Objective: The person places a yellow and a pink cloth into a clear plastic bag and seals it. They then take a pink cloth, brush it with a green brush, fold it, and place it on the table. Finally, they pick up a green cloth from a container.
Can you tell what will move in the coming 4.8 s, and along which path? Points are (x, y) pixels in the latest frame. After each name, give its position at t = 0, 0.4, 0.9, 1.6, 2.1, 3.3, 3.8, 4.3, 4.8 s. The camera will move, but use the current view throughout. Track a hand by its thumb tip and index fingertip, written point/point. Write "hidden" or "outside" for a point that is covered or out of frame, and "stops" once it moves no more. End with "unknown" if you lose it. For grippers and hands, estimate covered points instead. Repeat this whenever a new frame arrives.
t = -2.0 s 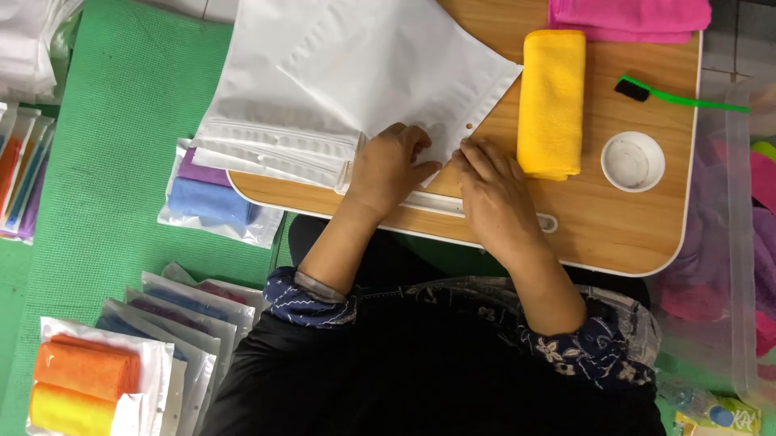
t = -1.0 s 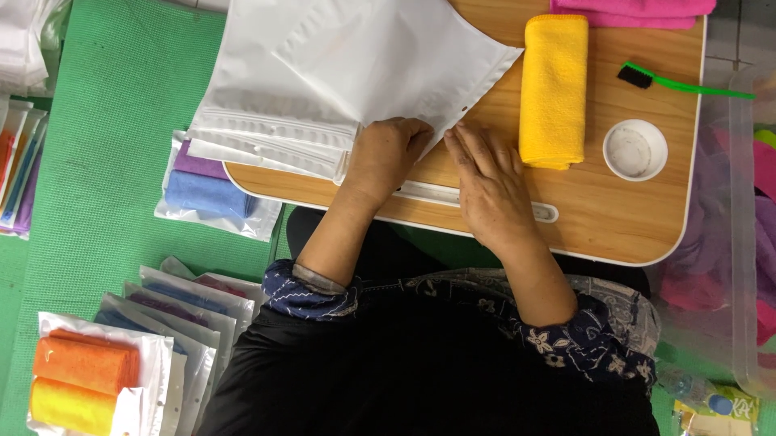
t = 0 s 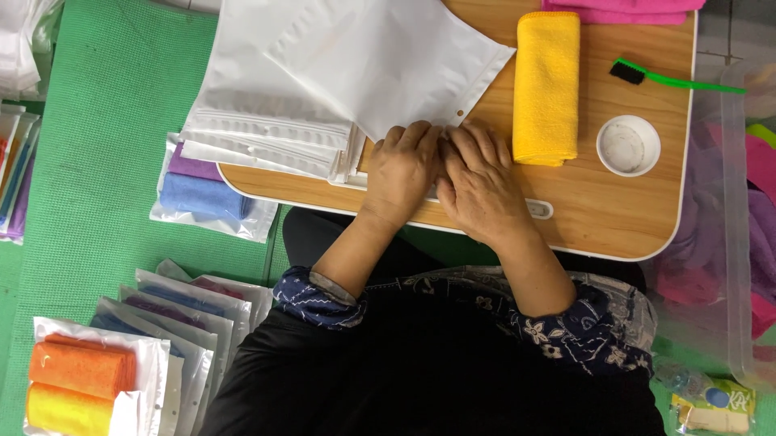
clear plastic bag with white backing: (388, 51) (389, 53) (392, 56) (410, 50) (407, 48) (398, 41) (398, 42) (397, 43) (438, 51)
folded yellow cloth: (546, 88) (546, 88) (546, 88) (546, 88) (546, 88) (546, 88) (548, 93) (580, 112) (500, 181)
left hand: (431, 148)/(437, 129) (431, 138)/(430, 135) (429, 140)/(428, 143) (436, 140)/(440, 123) (435, 132)/(445, 104) (439, 132)/(456, 102) (422, 129)/(445, 99) (414, 137)/(442, 98) (447, 140)/(468, 101)
right hand: (439, 184)/(440, 144) (439, 180)/(436, 147) (440, 178)/(435, 146) (442, 179)/(444, 134) (447, 161)/(451, 118) (438, 154)/(443, 119) (562, 64)/(600, 50) (594, 85)/(635, 64) (510, 154)/(502, 121)

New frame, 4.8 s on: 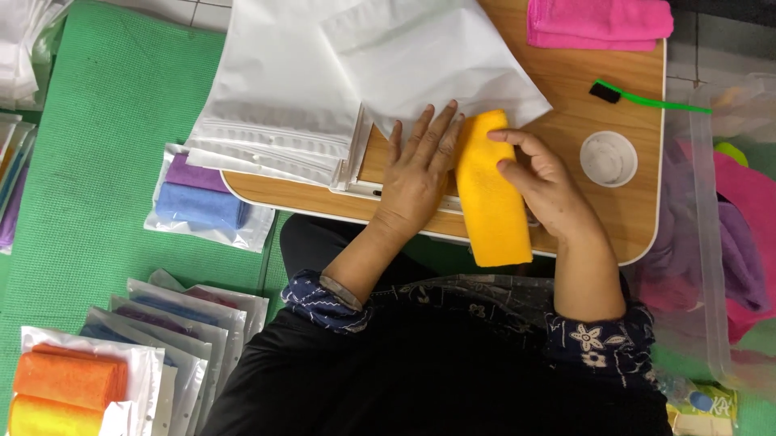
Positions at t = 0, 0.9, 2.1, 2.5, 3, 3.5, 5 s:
clear plastic bag with white backing: (434, 70) (436, 81) (440, 91) (451, 93) (465, 106) (464, 113) (450, 79)
folded yellow cloth: (492, 189) (482, 180) (469, 145) (466, 140) (451, 121) (428, 99) (417, 90)
folded pink cloth: (599, 23) (599, 23) (599, 23) (599, 23) (599, 23) (599, 23) (605, 5)
left hand: (442, 152)/(462, 115) (461, 182)/(485, 146) (509, 157)/(519, 117) (509, 157)/(516, 123) (523, 171)/(529, 138) (519, 178)/(528, 148) (500, 175)/(498, 143)
right hand: (501, 165)/(493, 134) (498, 166)/(497, 149) (497, 216)/(498, 169) (502, 204)/(500, 171) (492, 196)/(496, 196) (482, 197)/(481, 194) (549, 48)/(546, 20)

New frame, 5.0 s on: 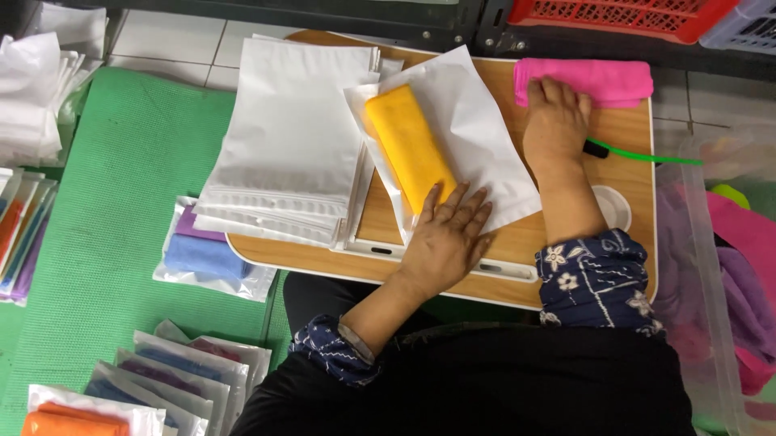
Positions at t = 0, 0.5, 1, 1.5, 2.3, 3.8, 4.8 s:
clear plastic bag with white backing: (443, 145) (450, 146) (447, 158) (442, 164) (456, 153) (461, 159) (456, 163)
folded pink cloth: (583, 82) (586, 81) (552, 175) (538, 193) (541, 282) (519, 228) (502, 194)
left hand: (494, 235)/(491, 203) (491, 240)/(495, 206) (534, 237)/(485, 148) (536, 236)/(503, 168) (487, 220)/(504, 184) (496, 240)/(526, 214) (514, 232)/(535, 203)
right hand: (538, 107)/(533, 83) (551, 81)/(549, 77) (600, 127)/(590, 122) (554, 178)/(553, 158) (546, 261)/(533, 239) (536, 230)/(560, 219) (542, 261)/(549, 225)

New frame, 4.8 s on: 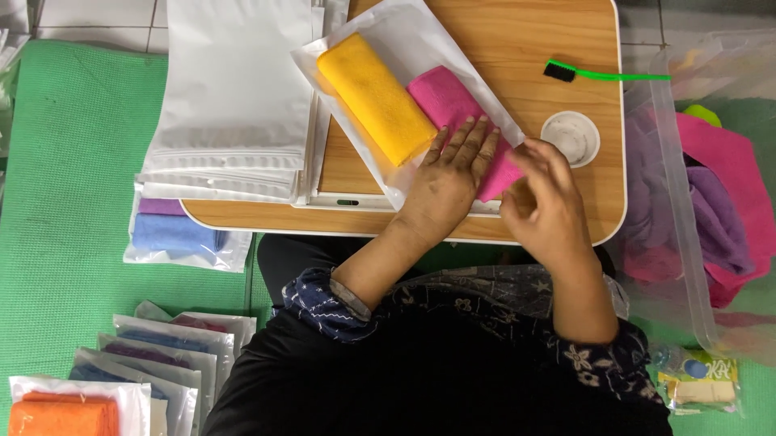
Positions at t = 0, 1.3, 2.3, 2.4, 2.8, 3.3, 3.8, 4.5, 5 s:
folded pink cloth: (466, 131) (432, 79) (422, 73) stops
left hand: (478, 167)/(497, 132) (481, 164)/(503, 133) (431, 108)/(419, 63) (429, 108)/(414, 63) (423, 123)/(407, 82) (414, 99)/(387, 52) (420, 107)/(383, 62) (414, 106)/(386, 58) (413, 103)/(387, 62)
right hand: (506, 191)/(509, 151) (458, 188)/(455, 162) (477, 138)/(468, 97) (442, 125)/(438, 76) (431, 140)/(428, 98) (431, 95)/(423, 68) (403, 103)/(400, 61) (403, 102)/(399, 60) (427, 108)/(422, 64)

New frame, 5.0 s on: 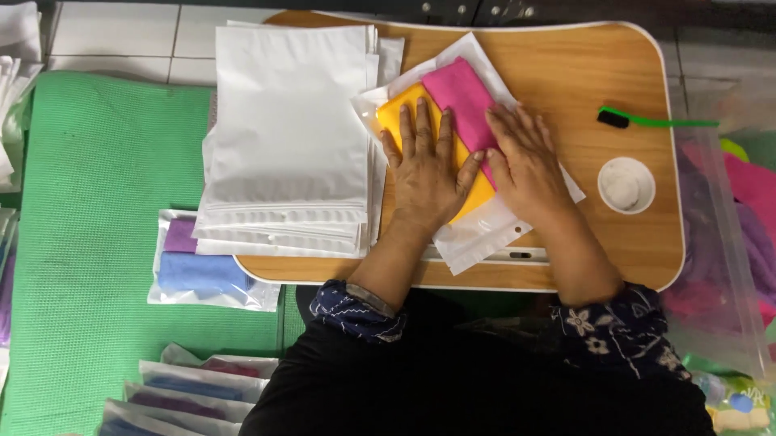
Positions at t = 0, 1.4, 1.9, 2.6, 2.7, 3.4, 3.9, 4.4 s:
clear plastic bag with white backing: (467, 151) (462, 178) (468, 180) (501, 183) (469, 208) (135, 337) (183, 279) (164, 287)
folded yellow cloth: (434, 151) (434, 151) (443, 163) (469, 163) (434, 187) (138, 334) (187, 286) (170, 289)
folded pink cloth: (473, 116) (473, 116) (495, 130) (522, 119) (505, 132) (150, 285) (193, 247) (178, 252)
left hand: (480, 152)/(448, 109) (504, 221)/(488, 166) (453, 190)/(432, 153) (424, 215)/(418, 174) (374, 225)/(373, 215) (179, 357)/(126, 351) (219, 298)/(186, 301) (195, 291)/(165, 283)
right hand: (490, 155)/(487, 113) (514, 161)/(521, 132) (556, 171)/(574, 185) (590, 143)/(595, 124) (560, 146)/(555, 122) (235, 291)/(214, 291) (265, 278)/(255, 258) (263, 311)/(246, 306)

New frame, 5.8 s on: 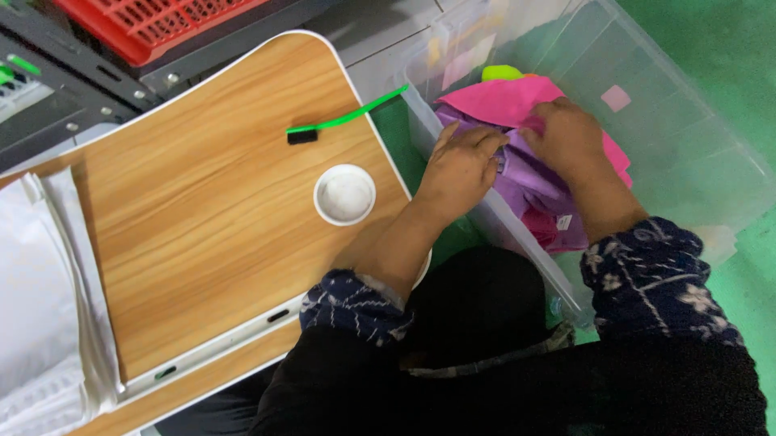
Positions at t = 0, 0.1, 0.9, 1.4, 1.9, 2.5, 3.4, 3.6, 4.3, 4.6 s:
pink cloth with white label: (521, 107) (530, 106) (621, 150) (240, 272) (256, 187) (215, 226) (218, 241) stops
green brush with black bristles: (346, 119) (346, 119) (346, 119) hidden hidden (362, 109) (352, 136) (373, 197) (402, 209) (323, 291)
left hand: (493, 164)/(507, 141) (493, 165)/(509, 140) (500, 118)/(504, 102) unknown
right hand: (523, 132)/(536, 118) (530, 123)/(534, 119) (670, 103)/(711, 56) unknown

